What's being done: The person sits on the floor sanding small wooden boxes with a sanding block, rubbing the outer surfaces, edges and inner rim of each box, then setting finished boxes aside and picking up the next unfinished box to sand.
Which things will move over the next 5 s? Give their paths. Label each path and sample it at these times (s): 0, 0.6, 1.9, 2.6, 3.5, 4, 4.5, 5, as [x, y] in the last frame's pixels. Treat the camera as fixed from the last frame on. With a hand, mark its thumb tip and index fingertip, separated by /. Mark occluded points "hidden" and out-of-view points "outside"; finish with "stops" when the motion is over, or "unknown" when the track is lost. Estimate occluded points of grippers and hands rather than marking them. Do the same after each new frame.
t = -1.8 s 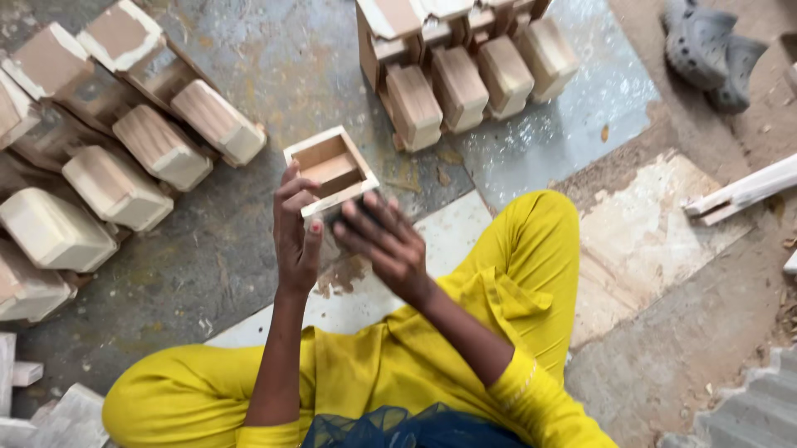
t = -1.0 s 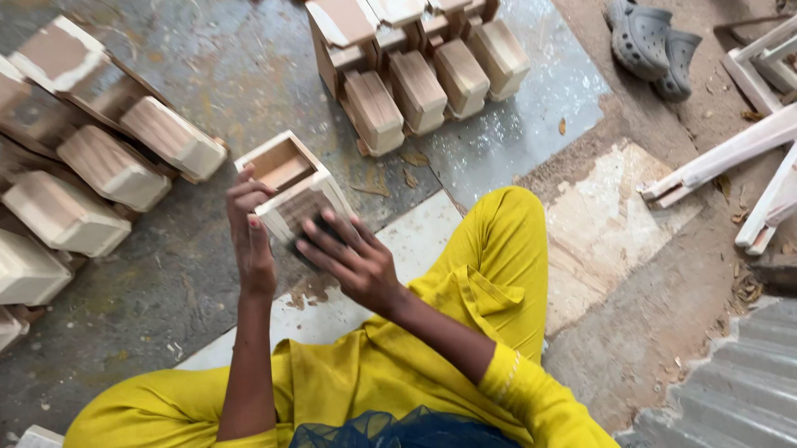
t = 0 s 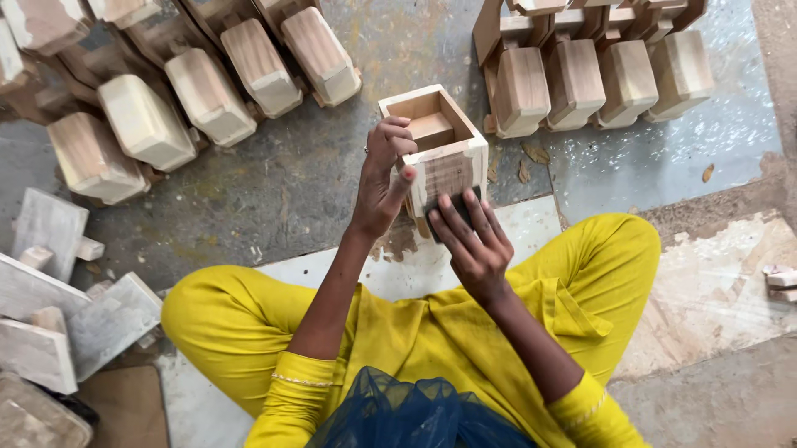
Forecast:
wooden truck-shaped box: [435, 156] [426, 151] [400, 182] [395, 170] [435, 142] [402, 130] [371, 189] [381, 191]
black sandpaper pad: [453, 212] [458, 176] [397, 184] [398, 199] [455, 140] [464, 164] [391, 186] [383, 203]
left hand: [417, 169]/[416, 157] [415, 172]/[407, 156] [354, 180]/[351, 189] [340, 157]/[343, 168] [430, 72]/[413, 95] [392, 43]/[356, 96] [302, 155]/[317, 180] [319, 169]/[338, 195]
right hand: [452, 203]/[430, 192] [480, 187]/[471, 161] [409, 189]/[400, 174] [417, 196]/[414, 169] [463, 181]/[457, 139] [478, 166]/[475, 149] [392, 198]/[392, 181] [391, 212]/[383, 180]

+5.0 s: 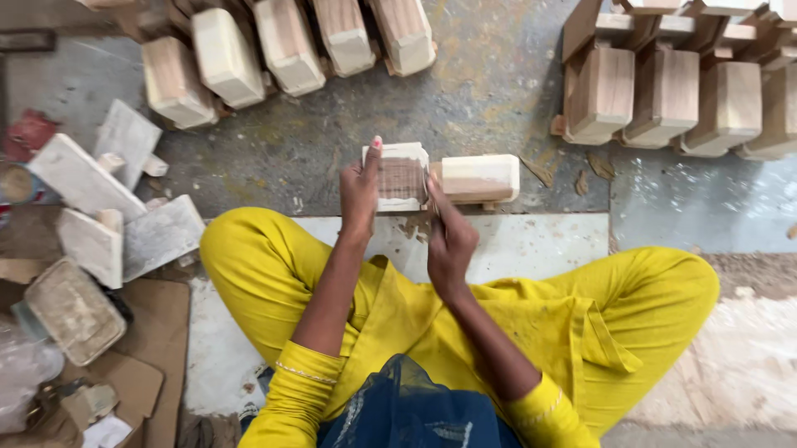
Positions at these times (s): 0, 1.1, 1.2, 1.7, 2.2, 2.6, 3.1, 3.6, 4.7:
wooden truck-shaped box: [430, 178] [454, 180] [458, 181] [448, 182] [449, 185] [443, 195] [439, 199] [437, 201] [431, 201]
black sandpaper pad: [430, 190] [457, 154] [456, 209] [452, 162] [456, 157] [462, 170] [456, 170] [456, 168] [450, 197]
left hand: [374, 144]/[386, 173] [403, 145]/[406, 184] [399, 146]/[409, 184] [395, 151]/[405, 186] [396, 154]/[401, 189] [390, 160]/[403, 190] [385, 163]/[391, 196] [384, 170]/[389, 202] [374, 167]/[378, 205]
right hand: [436, 201]/[435, 167] [459, 183]/[460, 178] [458, 199]/[458, 174] [462, 204]/[460, 173] [454, 170]/[449, 150] [452, 171]/[447, 159] [449, 171]/[444, 160] [447, 164]/[442, 155] [444, 213]/[442, 205]

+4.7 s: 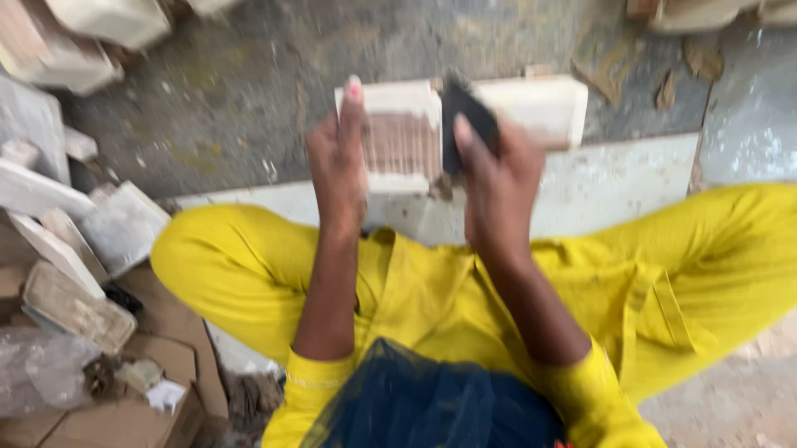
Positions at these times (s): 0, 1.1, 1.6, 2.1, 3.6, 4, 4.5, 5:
wooden truck-shaped box: [438, 129] [448, 106] [460, 100] [474, 89] [498, 74] [492, 72] [473, 77] [480, 79]
black sandpaper pad: [466, 122] [473, 92] [476, 135] [458, 119] [438, 104] [450, 60] [420, 105] [411, 63]
left hand: [350, 93]/[367, 143] [369, 62]/[372, 112] [374, 52]/[379, 105] [390, 39]/[393, 96] [315, 29]/[452, 8] [313, 26]/[438, 23] [293, 40]/[411, 41] [289, 43]/[402, 47]
right hand: [458, 149]/[454, 133] [458, 101]/[452, 96] [473, 115]/[472, 99] [479, 155]/[459, 108] [470, 97]/[425, 69] [474, 105]/[426, 59] [459, 111]/[413, 69] [436, 99]/[393, 55]

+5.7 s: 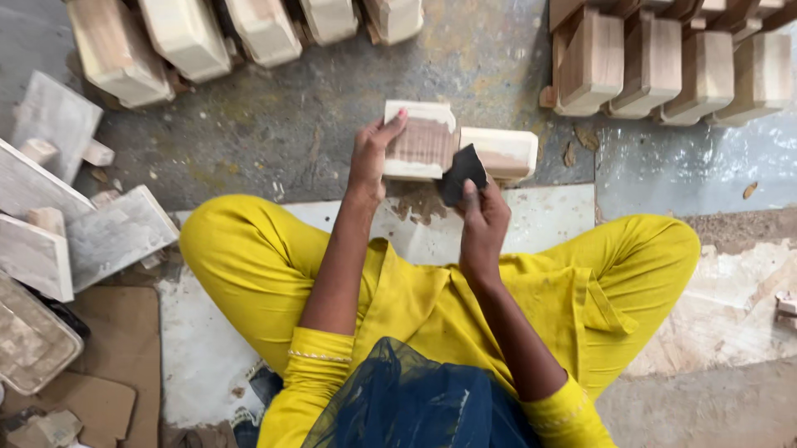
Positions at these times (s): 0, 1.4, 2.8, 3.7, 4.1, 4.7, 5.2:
wooden truck-shaped box: [451, 144] [448, 157] [449, 155] [450, 159] [464, 160] [468, 136] [465, 135]
black sandpaper pad: [462, 174] [458, 142] hidden hidden [500, 155] [467, 149] [447, 151]
left hand: [401, 113]/[413, 113] [395, 132]/[408, 130] [396, 125]/[411, 130] [397, 131]/[414, 134] [402, 152]/[415, 145] [366, 172]/[431, 143] [355, 152]/[429, 139]
right hand: [468, 166]/[464, 151] [450, 169]/[445, 154] [468, 141]/[433, 142] [474, 135]/[436, 146] [493, 173]/[492, 148] [450, 173]/[449, 137] [446, 167]/[437, 133]

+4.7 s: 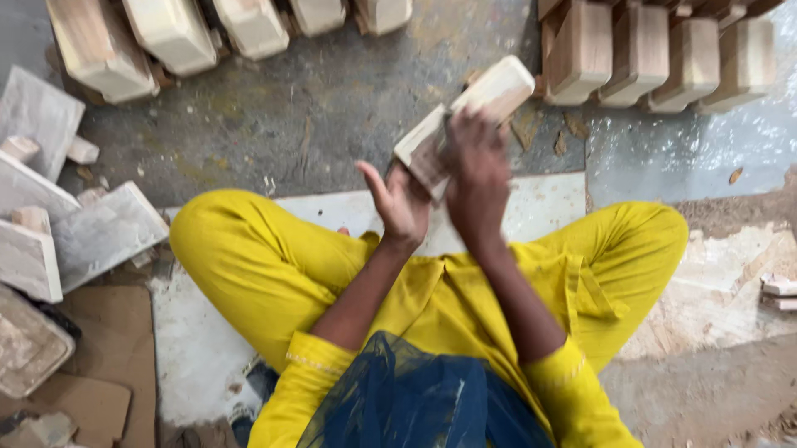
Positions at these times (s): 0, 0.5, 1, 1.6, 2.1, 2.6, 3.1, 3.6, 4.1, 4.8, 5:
wooden truck-shaped box: [458, 127] [456, 126] [452, 128] [426, 131] [418, 129] [415, 127] [415, 126] [418, 122] [417, 125] [433, 109] [437, 110]
black sandpaper pad: [458, 139] [438, 142] [435, 176] [438, 190] [445, 177] [452, 147] [457, 156] [459, 147] [425, 191] [446, 183] [445, 117]
left hand: [357, 165]/[422, 135] [346, 145]/[420, 131] [433, 119]/[434, 112] [368, 127]/[385, 123] [358, 124]/[371, 122] [353, 125]/[366, 122] [346, 124]/[359, 122] [360, 121]/[371, 119] [363, 117]/[374, 114] [384, 111]/[398, 112] [392, 112]/[406, 115]
right hand: [442, 165]/[440, 128] [437, 158]/[427, 124] [439, 198]/[426, 168] [452, 204]/[456, 172] [441, 184]/[449, 148] [449, 171]/[453, 133] [451, 180]/[459, 141] [453, 168]/[459, 132] [434, 207]/[440, 172] [462, 180]/[449, 148] [461, 171]/[446, 125]

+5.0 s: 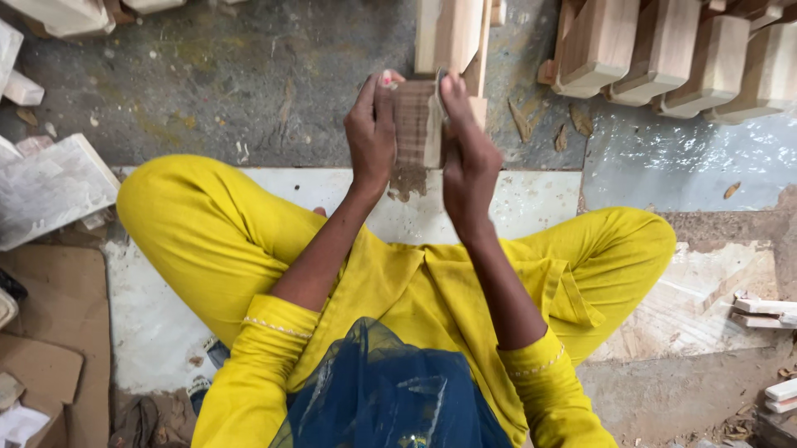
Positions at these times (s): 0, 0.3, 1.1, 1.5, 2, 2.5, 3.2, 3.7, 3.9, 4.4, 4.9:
wooden truck-shaped box: [436, 85] [437, 87] [425, 136] [382, 103] [367, 71] [362, 82] [364, 80] [365, 78] [374, 82] [381, 75] [378, 91]
black sandpaper pad: [443, 95] [446, 90] [504, 150] [419, 141] [354, 97] [363, 71] [400, 64] [379, 73] [420, 32] [432, 53] [417, 54]
left hand: [386, 81]/[401, 86] [391, 81]/[402, 87] [447, 155]/[443, 144] [367, 64]/[385, 59] [325, 16]/[352, 18] [361, 17]/[390, 9] outside [347, 13]/outside [358, 14]/outside [355, 0]/outside [373, 12]/outside
right hand: [454, 156]/[443, 105] [458, 148]/[447, 95] [496, 168]/[503, 143] [419, 142]/[409, 113] [362, 91]/[360, 65] [381, 79]/[365, 55] [394, 92]/[382, 55] [374, 97]/[362, 68] [409, 84]/[393, 41] [411, 87]/[401, 57] [436, 79]/[423, 43]

